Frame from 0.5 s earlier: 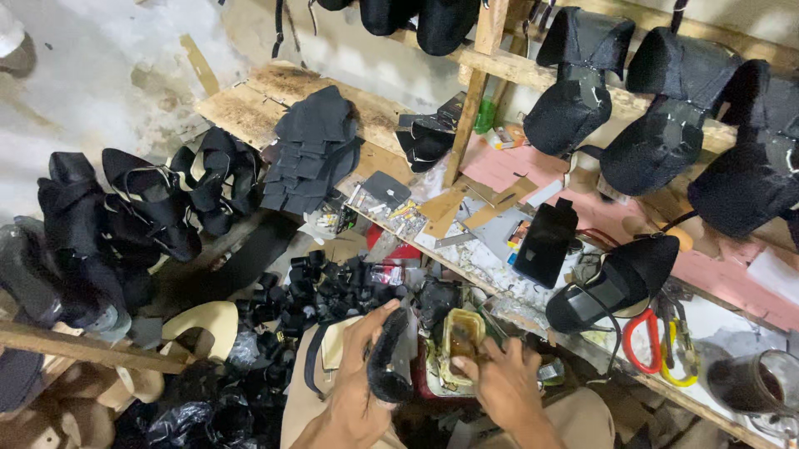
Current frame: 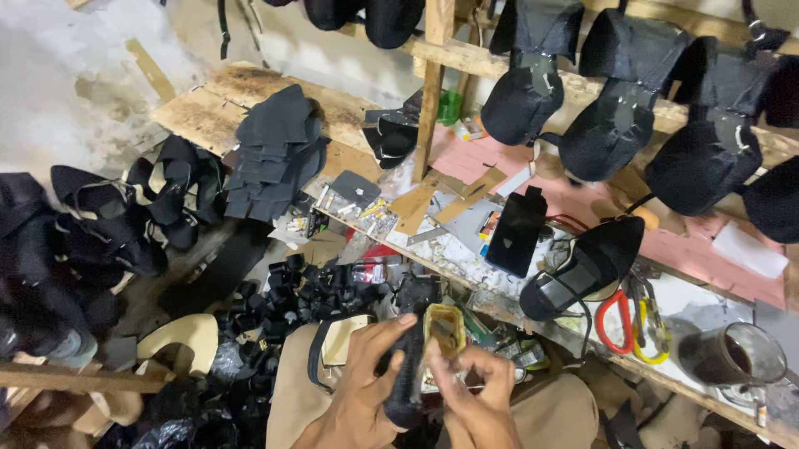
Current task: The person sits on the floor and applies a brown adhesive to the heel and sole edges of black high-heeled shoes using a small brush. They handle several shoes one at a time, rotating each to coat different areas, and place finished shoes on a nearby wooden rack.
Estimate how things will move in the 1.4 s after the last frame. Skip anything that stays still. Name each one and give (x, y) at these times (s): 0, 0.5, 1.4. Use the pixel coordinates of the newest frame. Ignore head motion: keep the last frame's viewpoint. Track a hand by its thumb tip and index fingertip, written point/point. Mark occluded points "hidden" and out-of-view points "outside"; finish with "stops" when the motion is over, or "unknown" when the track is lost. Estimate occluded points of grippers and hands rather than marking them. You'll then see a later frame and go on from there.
left hand: (406, 381)/(410, 340) (409, 390)/(424, 344) (380, 381)/(422, 354)
right hand: (424, 387)/(418, 371) (430, 387)/(413, 380) (453, 391)/(417, 385)

